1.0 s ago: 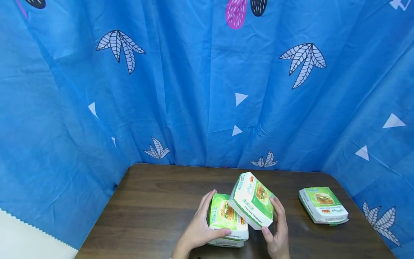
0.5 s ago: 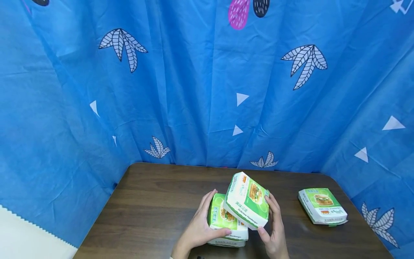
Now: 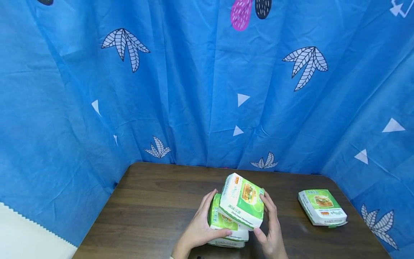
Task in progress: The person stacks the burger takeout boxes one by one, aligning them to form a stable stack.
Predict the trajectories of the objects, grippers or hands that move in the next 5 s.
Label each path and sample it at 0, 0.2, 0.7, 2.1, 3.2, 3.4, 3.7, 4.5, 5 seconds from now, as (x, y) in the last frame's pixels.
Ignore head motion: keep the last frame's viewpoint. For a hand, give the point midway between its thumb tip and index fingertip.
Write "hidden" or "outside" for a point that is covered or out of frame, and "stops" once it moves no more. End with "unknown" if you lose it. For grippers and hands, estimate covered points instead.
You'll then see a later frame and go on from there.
green and white burger box: (243, 201) (238, 202) (232, 205) stops
right hand: (258, 210) (257, 209) (251, 211) (285, 220) (318, 218) (323, 218) stops

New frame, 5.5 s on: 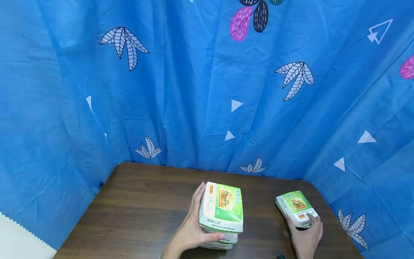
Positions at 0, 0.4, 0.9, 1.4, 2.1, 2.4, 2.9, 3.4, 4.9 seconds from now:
green and white burger box: (296, 208) (295, 208) (293, 208) (290, 211) (283, 219) (282, 219) (283, 219) (284, 218) (279, 203)
left hand: (213, 211) (213, 211) (212, 212) (208, 206) stops
right hand: (302, 220) (299, 220) (302, 218) (299, 221) (291, 230) (291, 230) (291, 229) (292, 229) (288, 212)

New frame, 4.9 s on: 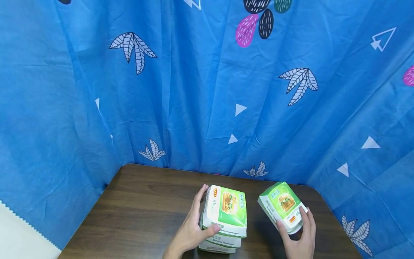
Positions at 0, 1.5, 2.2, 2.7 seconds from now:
green and white burger box: (283, 206) (253, 196) (236, 198) (233, 199)
right hand: (292, 216) (265, 204) (248, 205) (252, 203)

